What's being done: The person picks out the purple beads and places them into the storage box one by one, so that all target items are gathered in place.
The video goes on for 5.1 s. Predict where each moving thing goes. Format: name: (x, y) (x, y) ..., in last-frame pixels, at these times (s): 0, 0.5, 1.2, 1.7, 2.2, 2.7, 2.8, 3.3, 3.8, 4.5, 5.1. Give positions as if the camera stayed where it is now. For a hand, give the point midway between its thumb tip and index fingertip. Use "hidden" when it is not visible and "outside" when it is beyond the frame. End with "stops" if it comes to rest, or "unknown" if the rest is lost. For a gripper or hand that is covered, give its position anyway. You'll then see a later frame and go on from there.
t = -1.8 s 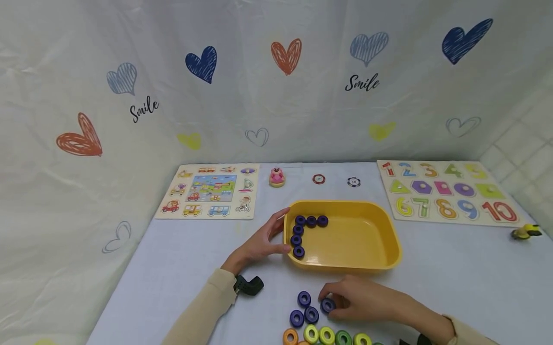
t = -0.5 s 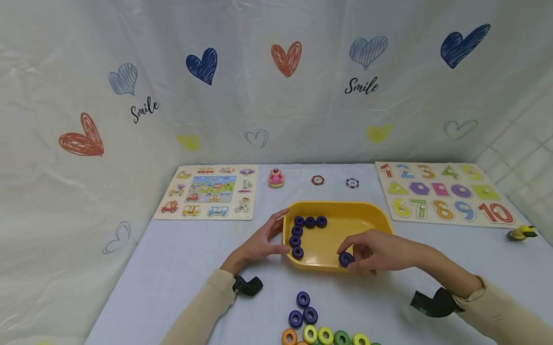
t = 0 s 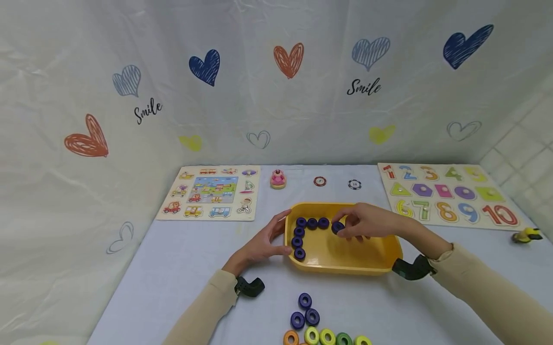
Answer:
purple ring bead: (312, 317) (312, 317) (312, 317) (312, 317) (312, 317) (312, 317) (312, 317) (315, 315) (343, 307) (348, 312) (347, 301)
right hand: (343, 232) (339, 222) (340, 226) (342, 226) (336, 235) (320, 298) (318, 311) (322, 321) (349, 313) (358, 316) (356, 305)

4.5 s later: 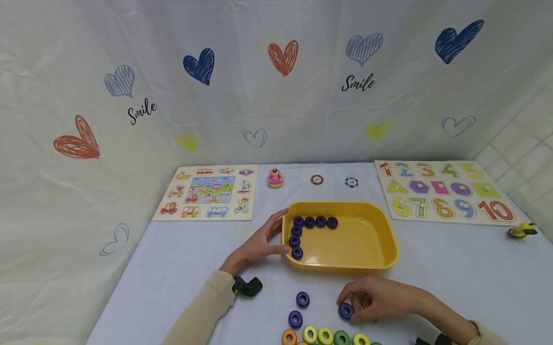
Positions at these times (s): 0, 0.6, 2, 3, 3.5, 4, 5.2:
purple ring bead: (346, 310) (344, 300) (318, 229) (308, 231) stops
purple ring bead: (302, 299) (302, 299) (302, 299) (302, 299) (302, 299) (302, 299) (321, 302)
right hand: (355, 315) (352, 304) (326, 233) (315, 232) (317, 229) (311, 264) (325, 309)

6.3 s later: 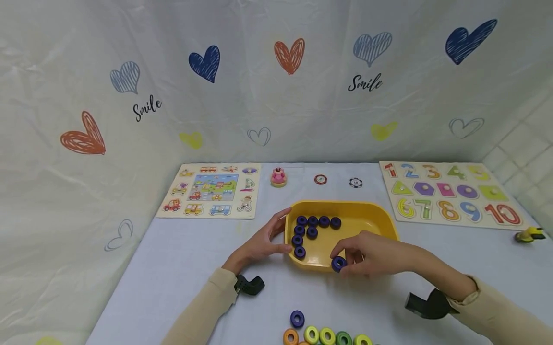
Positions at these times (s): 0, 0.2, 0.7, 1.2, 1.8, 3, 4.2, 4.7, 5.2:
purple ring bead: (339, 264) (337, 247) (329, 229) (325, 230) stops
purple ring bead: (297, 319) (297, 319) (297, 319) (297, 319) (297, 319) (296, 318) (332, 307) (338, 295) (338, 243)
right hand: (345, 268) (344, 253) (335, 234) (331, 234) (333, 231) (301, 322) (339, 313) (346, 301) (345, 247)

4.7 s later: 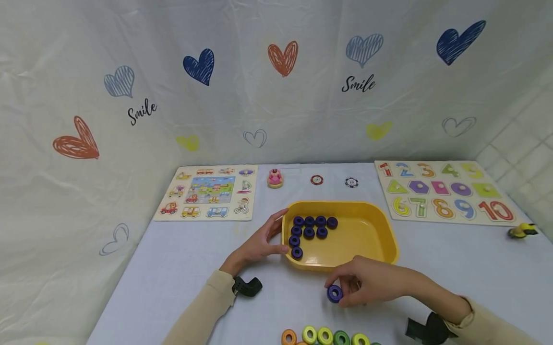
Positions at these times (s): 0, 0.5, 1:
purple ring bead: (334, 293) (334, 242) (333, 222)
right hand: (342, 299) (340, 246) (339, 226)

